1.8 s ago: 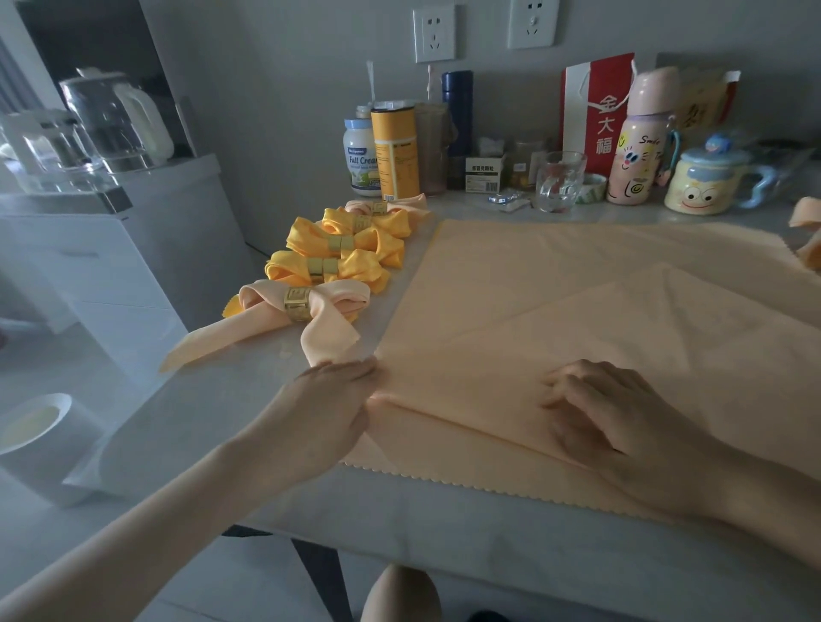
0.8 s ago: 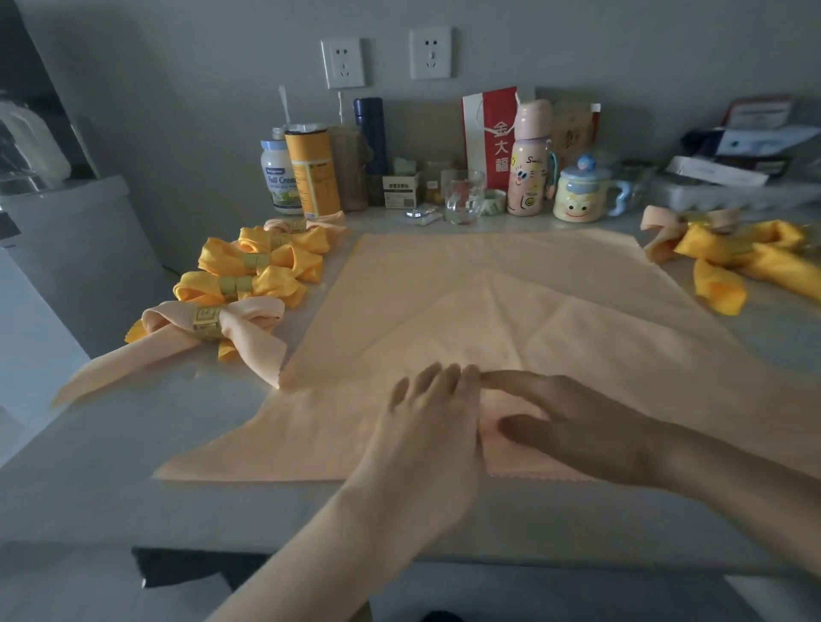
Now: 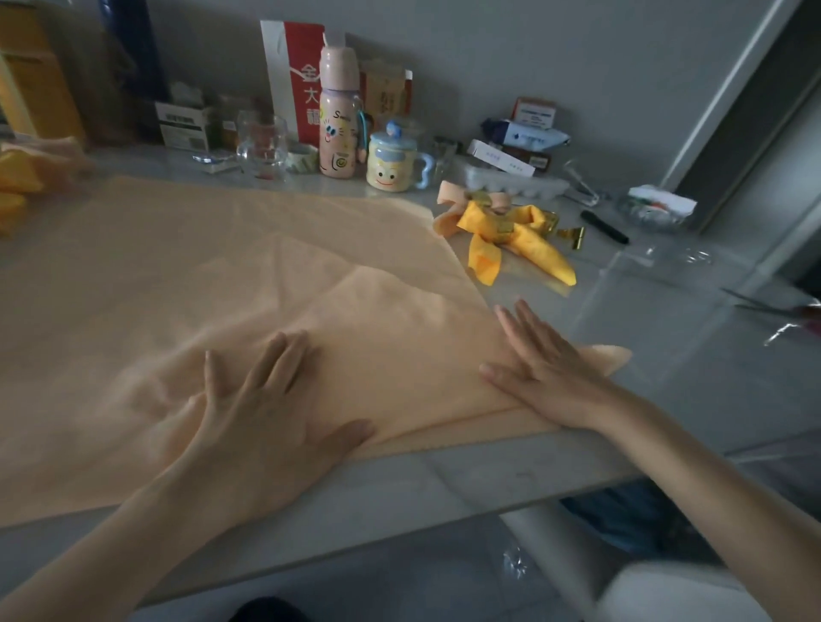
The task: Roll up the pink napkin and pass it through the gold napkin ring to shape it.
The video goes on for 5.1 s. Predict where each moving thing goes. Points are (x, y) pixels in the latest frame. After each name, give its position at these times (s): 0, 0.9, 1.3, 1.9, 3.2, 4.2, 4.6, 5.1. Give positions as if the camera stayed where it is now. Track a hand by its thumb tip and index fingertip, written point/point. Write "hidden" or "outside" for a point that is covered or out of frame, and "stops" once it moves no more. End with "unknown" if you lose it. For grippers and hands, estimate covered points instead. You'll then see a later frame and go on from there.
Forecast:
pink napkin: (321, 359) (294, 372) (280, 368) (279, 359) (282, 387) stops
left hand: (367, 419)/(323, 333) (200, 296)/(179, 279) (227, 254)/(198, 264) (202, 263)/(222, 251) (279, 277)/(284, 255) (244, 255)/(257, 251) (263, 271)/(269, 266) (262, 292)/(267, 263)
right hand: (483, 367)/(494, 303) (332, 280)/(366, 245) (346, 257)/(360, 262) (343, 264)/(329, 258) (279, 276)/(257, 256) (293, 276)/(291, 269) (294, 265)/(295, 274) (288, 283)/(286, 281)

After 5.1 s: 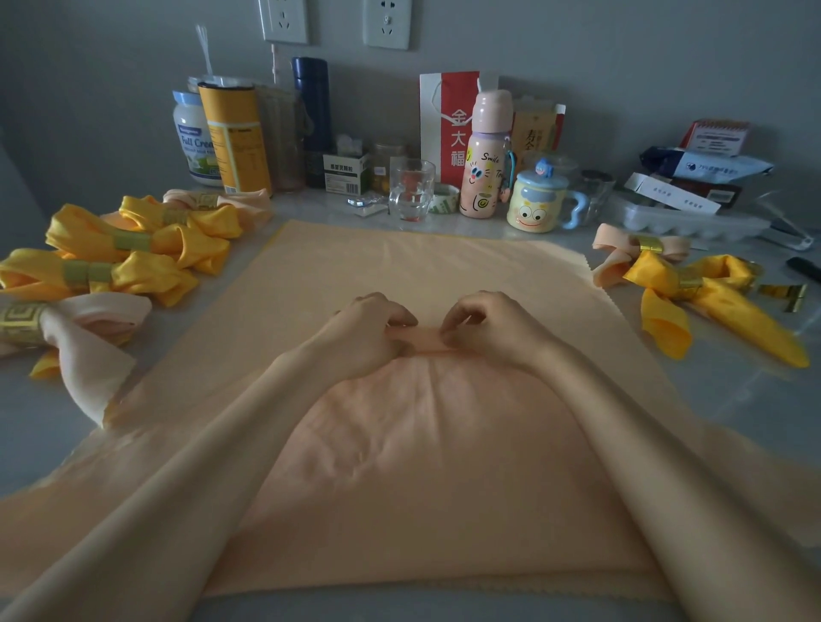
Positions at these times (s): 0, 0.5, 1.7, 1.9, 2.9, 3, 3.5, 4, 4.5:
pink napkin: (430, 449) (423, 443) (429, 444) (425, 446) (455, 435) (453, 438) (440, 443) (451, 433) (455, 427)
left hand: (413, 345)/(417, 314) (407, 328)/(408, 323) (421, 341)/(415, 310) (428, 349)/(416, 322) (436, 344)/(418, 344) (435, 343)/(419, 338) (426, 348)/(418, 316) (420, 356)/(421, 342) (430, 357)/(421, 352)
right hand: (438, 339)/(440, 339) (441, 328)/(444, 326) (436, 332)/(445, 305) (451, 339)/(454, 323) (541, 380)/(520, 367) (526, 385)/(529, 379) (440, 346)/(451, 317) (532, 365)/(526, 348) (558, 375)/(536, 354)

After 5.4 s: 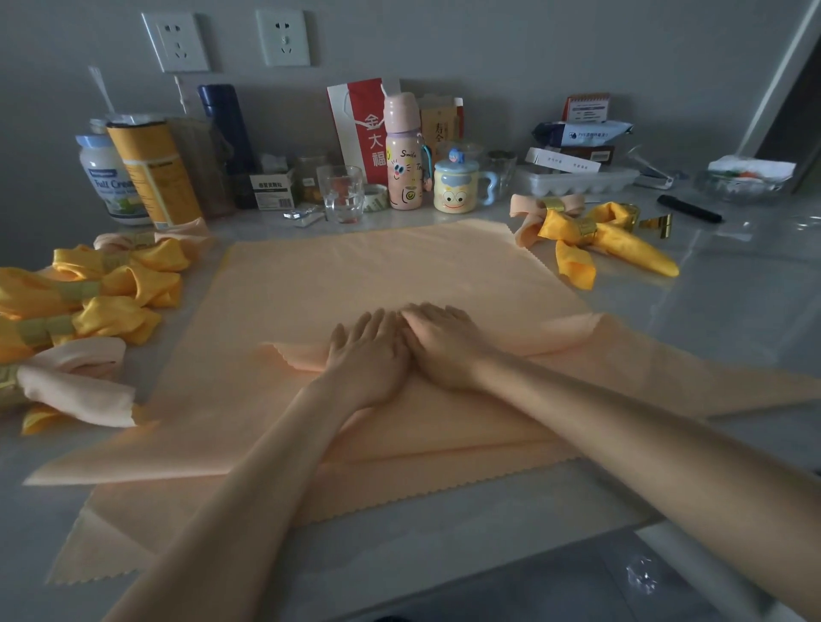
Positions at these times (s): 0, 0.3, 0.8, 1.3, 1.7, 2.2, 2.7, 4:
pink napkin: (417, 400) (429, 397) (449, 388) (446, 378) (448, 383) (439, 387) (442, 369) (455, 384)
left hand: (402, 335)/(392, 306) (401, 337)/(393, 311) (403, 351)/(399, 329) (425, 322)/(402, 336) (411, 334)/(408, 322) (419, 337)/(418, 337) (396, 346)/(412, 321) (442, 354)/(420, 355)
right hand: (403, 325)/(401, 313) (437, 331)/(439, 304) (490, 350)/(483, 332) (504, 340)/(497, 325) (479, 320)/(500, 333) (459, 348)/(453, 314) (503, 335)/(479, 321) (518, 362)/(505, 357)

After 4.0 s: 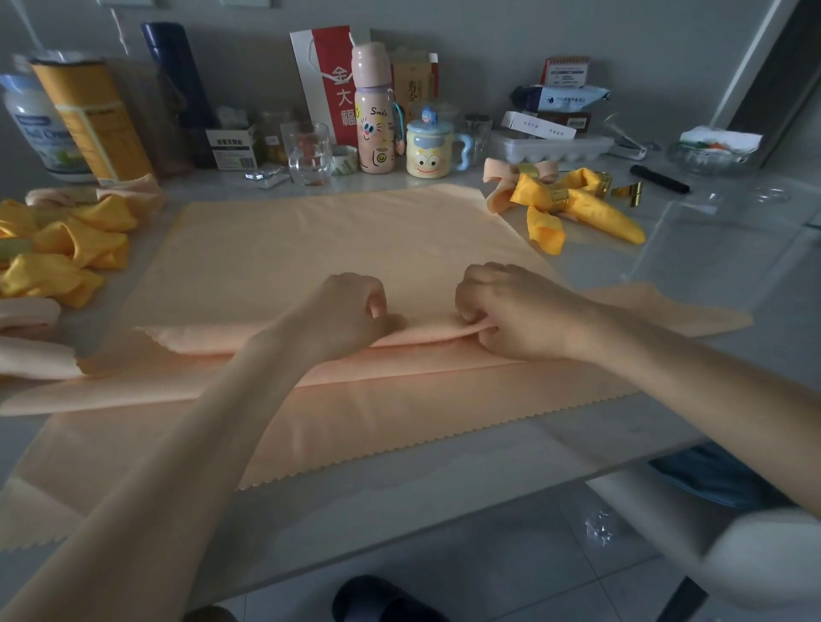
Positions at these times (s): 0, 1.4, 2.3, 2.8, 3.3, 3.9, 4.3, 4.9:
pink napkin: (417, 346) (418, 336) (444, 333) (437, 342) (390, 370) (358, 365) (357, 367) (389, 365)
left hand: (404, 316)/(381, 317) (434, 314)/(437, 284) (442, 323)/(490, 309) (448, 310)/(443, 310) (466, 326)/(461, 327) (344, 345)/(331, 342) (350, 349)/(319, 339) (350, 309)/(339, 324)
right hand: (480, 324)/(468, 319) (437, 305)/(435, 300) (582, 292)/(573, 281) (477, 340)/(484, 344) (455, 332)/(450, 325) (411, 357)/(406, 359) (403, 356)/(367, 337) (396, 325)/(425, 351)

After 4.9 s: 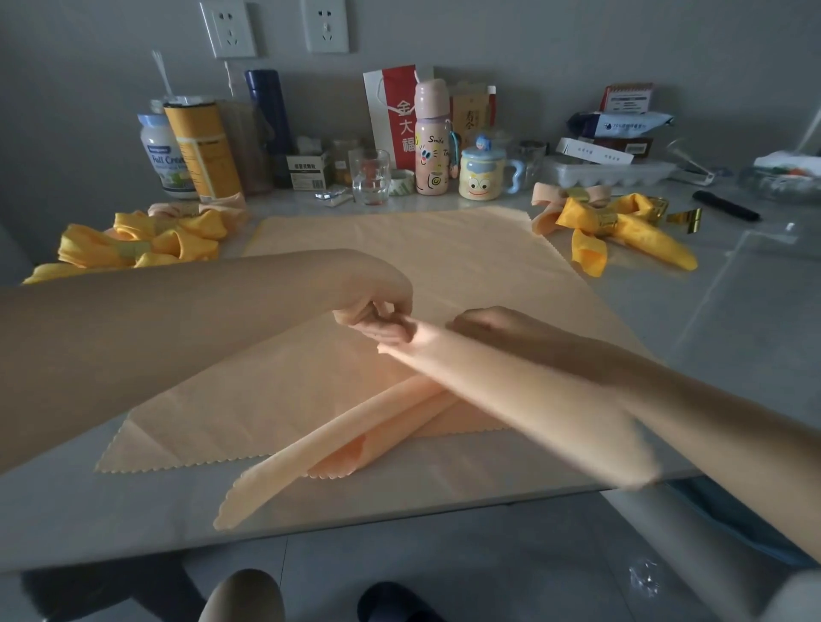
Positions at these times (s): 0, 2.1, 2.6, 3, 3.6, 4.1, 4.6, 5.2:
pink napkin: (423, 365) hidden hidden hidden (391, 278) (391, 278) (392, 275) (394, 271)
gold napkin ring: (658, 208) (657, 204) (665, 204) (547, 208) (468, 293) (475, 292) (479, 299) (459, 297)
right hand: (430, 328)/(455, 354) (668, 212)/(662, 204) (667, 192)/(659, 196) (543, 206)/(532, 206) (480, 273)/(459, 272) (479, 294)/(460, 259) (487, 293)/(467, 271) (470, 300)/(448, 270)

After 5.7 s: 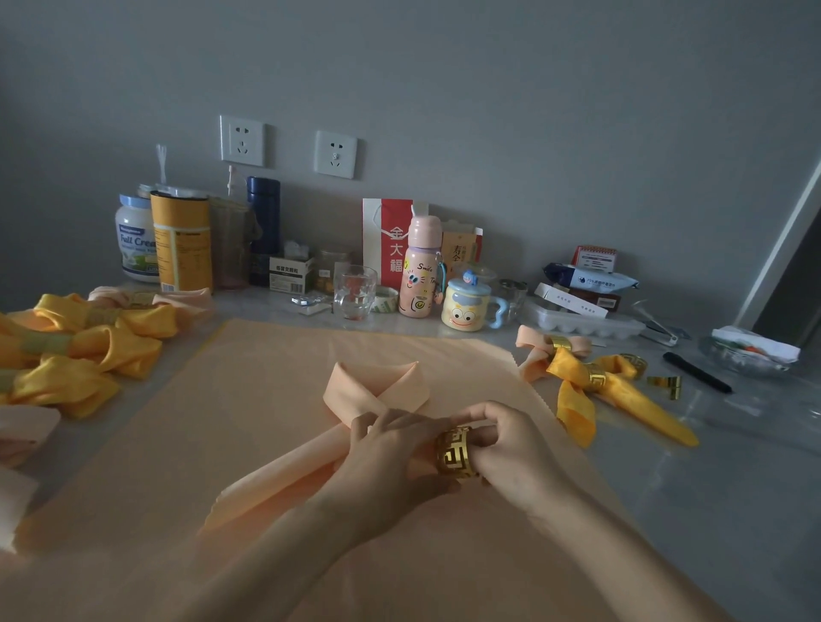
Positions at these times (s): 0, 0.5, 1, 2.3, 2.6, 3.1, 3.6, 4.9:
pink napkin: (372, 413) (373, 413) (369, 412) (369, 428) (377, 422) (381, 436) (380, 441) (376, 454)
gold napkin ring: (458, 453) (439, 453) (420, 433) (397, 437) (409, 420) (419, 428) (424, 431) (428, 441)
left hand: (465, 472)/(472, 404) (444, 456)/(461, 409) (415, 436)/(436, 387) (420, 392)/(407, 353) (391, 395)/(408, 396) (386, 420)/(396, 415) (390, 418)/(400, 411) (444, 456)/(454, 418)
right hand: (458, 451)/(445, 425) (451, 450)/(448, 425) (465, 460)/(448, 446) (412, 432)/(398, 425) (418, 419)/(405, 431) (422, 428)/(414, 427) (424, 423)/(416, 416) (430, 435)/(419, 431)

